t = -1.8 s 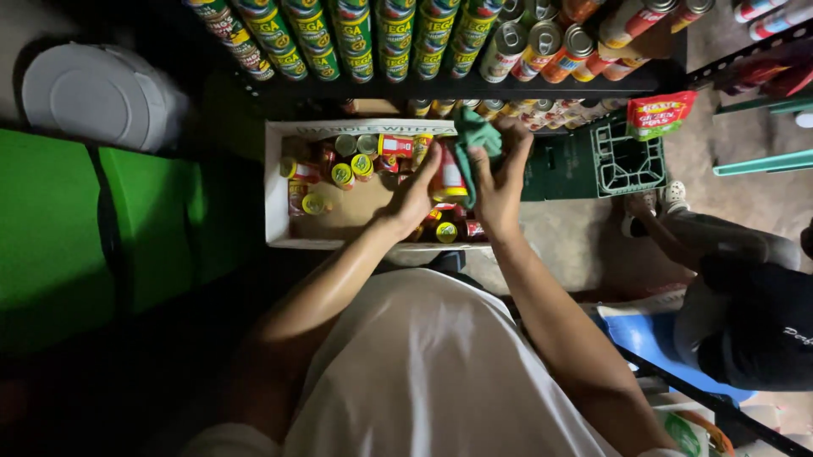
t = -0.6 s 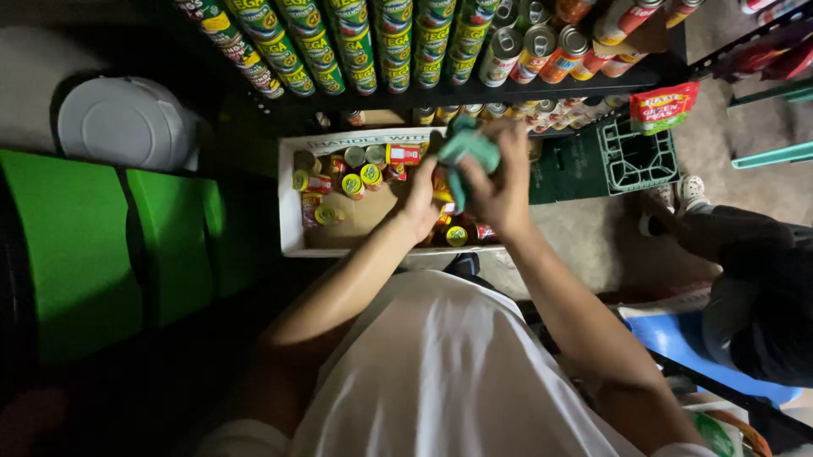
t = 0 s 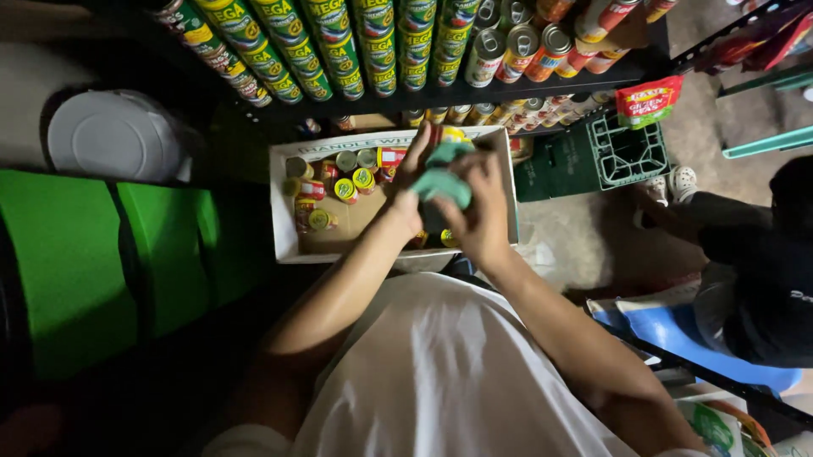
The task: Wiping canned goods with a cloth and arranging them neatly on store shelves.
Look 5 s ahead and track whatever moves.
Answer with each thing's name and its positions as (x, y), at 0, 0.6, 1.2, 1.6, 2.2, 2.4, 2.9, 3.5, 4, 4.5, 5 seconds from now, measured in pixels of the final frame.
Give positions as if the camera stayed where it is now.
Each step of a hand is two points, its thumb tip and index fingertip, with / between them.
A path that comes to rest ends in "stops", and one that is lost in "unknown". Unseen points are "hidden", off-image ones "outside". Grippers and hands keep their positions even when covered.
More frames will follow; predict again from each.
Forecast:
green cloth: (443, 182) (463, 160) (452, 171) (468, 169) (475, 187) (515, 178) (467, 187) (459, 179) (484, 168) stops
red and yellow sardine can: (450, 140) (436, 179) (432, 140) (438, 146) (445, 142) (436, 146) (458, 163) (404, 117) (497, 115) outside outside
left hand: (430, 127)/(442, 131) (437, 139)/(430, 149) (419, 114)/(440, 125) (418, 142)/(433, 148) (422, 134)/(437, 139) (461, 162)/(442, 122) (458, 174)/(476, 143) (399, 127)/(380, 107) (496, 154)/(468, 133) outside outside
right hand: (431, 187)/(451, 169) (446, 171)/(466, 151) (444, 175)/(461, 147) (463, 180)/(469, 157) (466, 189)/(471, 171) (497, 187)/(507, 158) (467, 198)/(477, 175) (451, 221)/(466, 161) (482, 151)/(495, 123) outside outside

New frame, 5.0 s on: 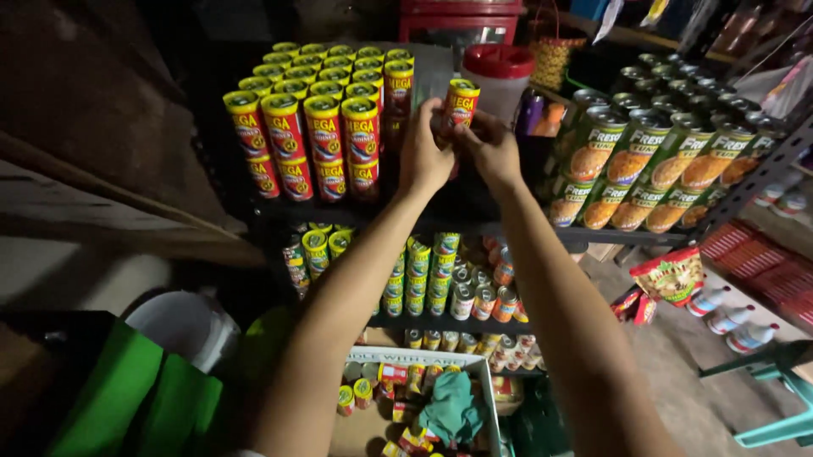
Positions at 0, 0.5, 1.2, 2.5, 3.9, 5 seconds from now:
green cloth: (451, 406) (451, 406) (451, 406) (451, 406) (446, 400) (461, 359)
red and yellow sardine can: (460, 108) (446, 115) (404, 111) hidden hidden hidden
red and yellow sardine can: (453, 157) (439, 163) (398, 153) hidden hidden hidden
left hand: (449, 144)/(441, 100) (439, 194)/(420, 144) (428, 233)/(423, 224) (413, 344)/(433, 340) (407, 436)/(414, 435) (455, 390)/(455, 389)
right hand: (448, 125)/(462, 113) (440, 153)/(452, 131) (400, 151)/(410, 132) (462, 412)/(463, 393) (481, 421)/(470, 416) (463, 413)/(472, 389)

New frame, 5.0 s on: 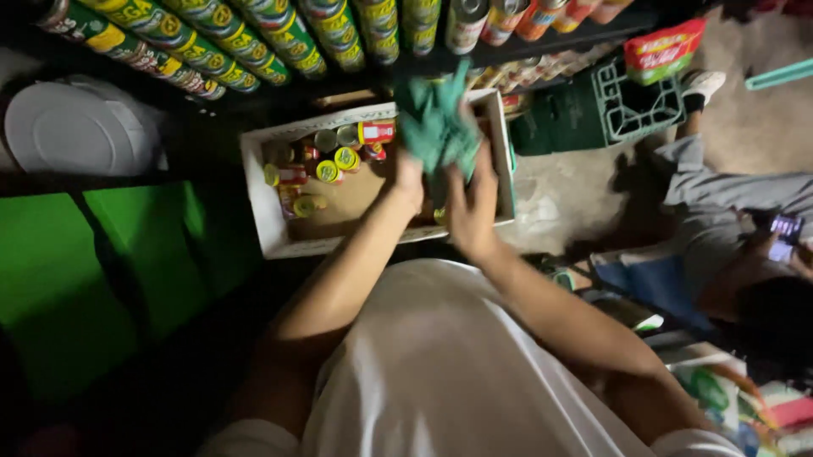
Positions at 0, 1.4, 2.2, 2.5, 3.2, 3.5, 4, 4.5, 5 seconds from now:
green cloth: (436, 124) (460, 108) (460, 123) (507, 116) (490, 134) (479, 145) (506, 138) (508, 137) (500, 155)
red and yellow sardine can: hidden (446, 72) (436, 73) (459, 80) (459, 79) (453, 86) (470, 121) (462, 118) (479, 128)
left hand: (437, 117)/(437, 112) (426, 91)/(433, 84) (410, 52)/(438, 54) (450, 71)/(454, 70) (454, 85)/(452, 84) (455, 89)/(440, 72) (500, 137)/(496, 98) (477, 148)/(474, 132) (491, 144)/(496, 107)
right hand: (448, 156)/(461, 122) (474, 131)/(474, 102) (497, 147)/(489, 111) (509, 132)/(514, 120) (496, 146)/(499, 122) (485, 159)/(489, 137) (502, 156)/(508, 124) (504, 154)/(506, 126) (499, 171)/(503, 141)

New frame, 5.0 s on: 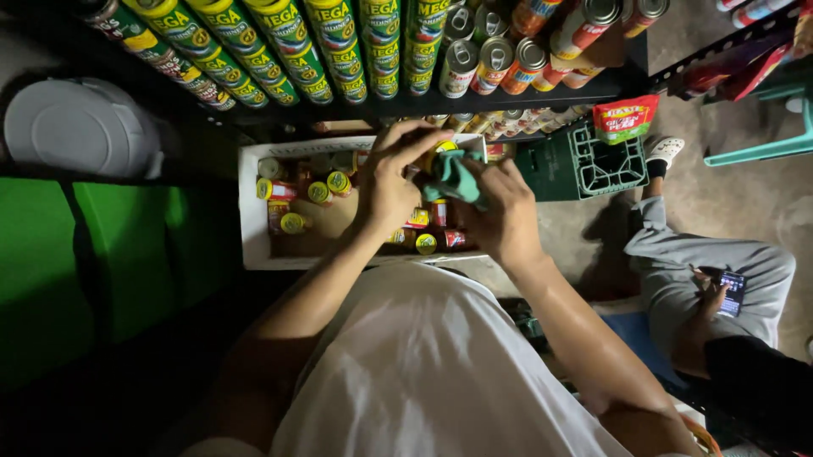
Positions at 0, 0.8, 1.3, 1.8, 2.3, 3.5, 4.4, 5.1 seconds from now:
green cloth: (453, 178) (443, 176) (443, 193) (412, 200) (403, 184) stops
red and yellow sardine can: (438, 152) (439, 145) (432, 163) (398, 150) (417, 77) outside outside hidden
left hand: (450, 169)/(453, 134) (447, 156)/(453, 127) (436, 175)/(447, 147) (409, 164)/(384, 124) (400, 88)/(406, 78) outside (363, 87)/(366, 59) (375, 242)/(372, 224)
right hand: (453, 194)/(457, 165) (444, 194)/(448, 166) (449, 213)/(436, 173) (440, 208)/(442, 157) (413, 150)/(449, 79) outside (451, 84)/(460, 33) (419, 209)/(411, 177)

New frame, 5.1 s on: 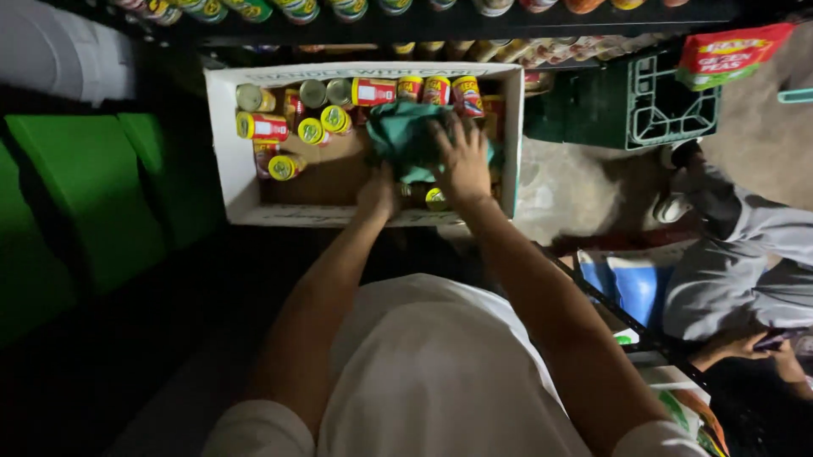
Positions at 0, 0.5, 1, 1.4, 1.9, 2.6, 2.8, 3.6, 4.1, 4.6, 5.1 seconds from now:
green cloth: (417, 138) (439, 183) (460, 182) (455, 194) (481, 165) (460, 176) (482, 147) (445, 184) (466, 159) (489, 152) (463, 182)
red and yellow sardine can: (385, 198) (381, 184) (415, 153) (460, 111) (464, 107) (473, 101) (468, 103) (450, 111) (439, 115) (448, 136) (432, 107)
left hand: (384, 192)/(382, 170) (376, 188)/(366, 174) (435, 143)/(442, 145) (417, 114)/(439, 100) (445, 100)/(443, 81) (460, 83)/(455, 56) (437, 114)/(440, 91) (426, 91)/(430, 87) (425, 94)/(432, 76) (433, 99)/(431, 76) (430, 88)/(446, 87)
right hand: (439, 166)/(432, 127) (473, 191)/(470, 169) (450, 172)/(469, 142) (434, 184)/(456, 173) (474, 145)/(492, 120) (465, 158)/(504, 118) (481, 124)/(517, 85) (436, 158)/(456, 131) (461, 126)/(483, 105) (479, 125)/(503, 95) (447, 177)/(467, 173)

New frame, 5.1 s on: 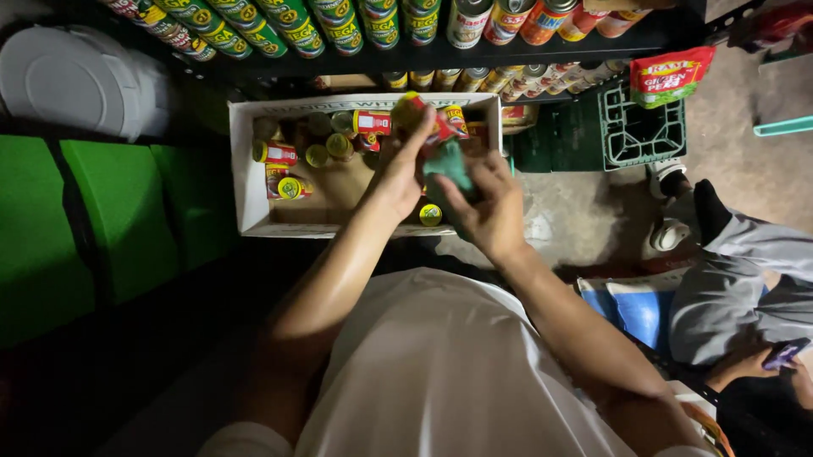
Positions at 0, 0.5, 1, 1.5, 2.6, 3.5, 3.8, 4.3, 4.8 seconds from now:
green cloth: (448, 170) (465, 155) (469, 181) (424, 184) (269, 246) (276, 230) stops
red and yellow sardine can: (423, 122) (421, 128) (413, 136) (417, 159) (330, 151) (329, 110) (303, 4) hidden hidden
left hand: (420, 105)/(435, 112) (425, 118)/(437, 119) (434, 154)/(419, 113) (430, 149)/(433, 138) (335, 141)/(340, 132) (311, 88)/(341, 70) (316, 38)/outside outside outside
right hand: (438, 176)/(454, 172) (453, 160)/(463, 153) (458, 173)/(474, 169) (422, 173)/(449, 182) (333, 200)/(357, 194) (329, 157)/(358, 108) (308, 84)/(350, 13) unknown

